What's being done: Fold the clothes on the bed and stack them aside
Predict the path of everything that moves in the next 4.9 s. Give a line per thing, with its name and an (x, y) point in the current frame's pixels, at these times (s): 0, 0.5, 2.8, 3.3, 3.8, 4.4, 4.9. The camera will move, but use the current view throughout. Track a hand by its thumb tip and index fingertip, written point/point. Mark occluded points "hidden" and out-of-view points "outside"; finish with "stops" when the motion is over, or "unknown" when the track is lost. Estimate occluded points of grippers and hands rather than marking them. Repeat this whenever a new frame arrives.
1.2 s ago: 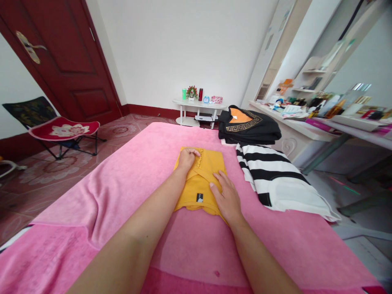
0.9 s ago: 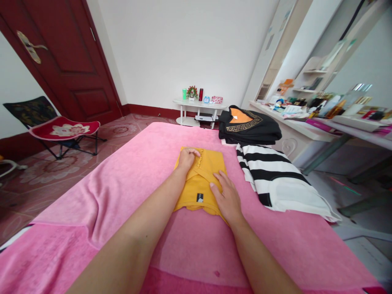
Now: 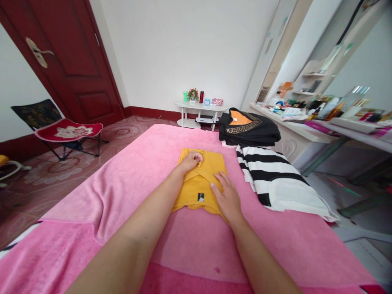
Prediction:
yellow knit top: (203, 180) (203, 180) hidden (266, 166) (263, 168) (273, 174) (273, 174)
left hand: (198, 160)/(202, 162) (198, 166)/(203, 162) (188, 170)/(190, 164) (190, 171)/(192, 166) (191, 173)/(193, 168) (192, 176)/(195, 171) (193, 178)/(196, 172)

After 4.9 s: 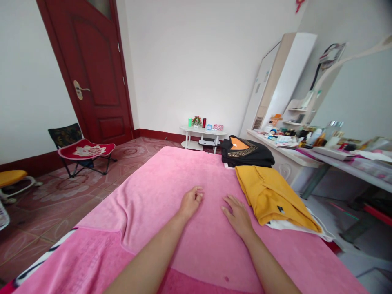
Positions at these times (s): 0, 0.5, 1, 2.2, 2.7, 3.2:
right hand: (225, 207)/(224, 199) (225, 208)/(224, 199) (226, 207)/(224, 199) (224, 208)/(220, 207) stops

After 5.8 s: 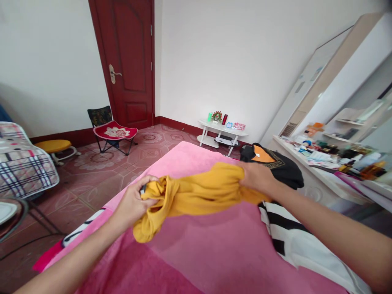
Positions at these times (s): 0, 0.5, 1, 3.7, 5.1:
yellow knit top: (196, 194) (180, 172) stops
black and white striped top: (293, 233) (283, 219) hidden (217, 241) (179, 167)
right hand: (244, 180)/(239, 169) (279, 208)/(283, 206) unknown

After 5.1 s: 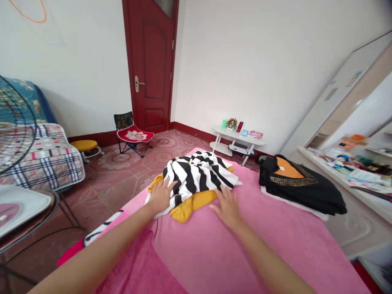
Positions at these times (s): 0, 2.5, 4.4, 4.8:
black and white striped top: (195, 175) (234, 198) stops
black top with gold trim: (299, 185) (254, 215) (264, 212) (255, 250)
left hand: (177, 193)/(177, 180) (212, 200)/(204, 185) (200, 211)/(202, 201) (209, 222)/(213, 212)
right hand: (214, 200)/(217, 187) (308, 243)/(287, 228) (363, 278)/(367, 281) (324, 281)/(315, 278)

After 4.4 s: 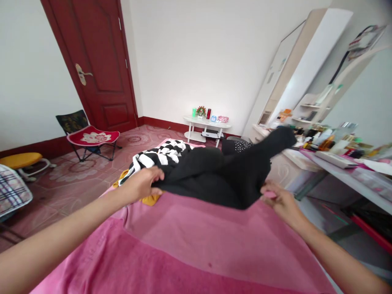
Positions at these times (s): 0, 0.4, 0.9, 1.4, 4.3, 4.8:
black top with gold trim: (214, 176) (211, 205) (212, 199) (201, 211) (159, 162) (159, 162)
left hand: (160, 187)/(162, 179) (170, 194)/(174, 186) unknown
right hand: (263, 195)/(265, 196) (244, 205)/(241, 206) (215, 226)/(211, 219) (266, 195)/(256, 189) (226, 159)/(228, 152) unknown

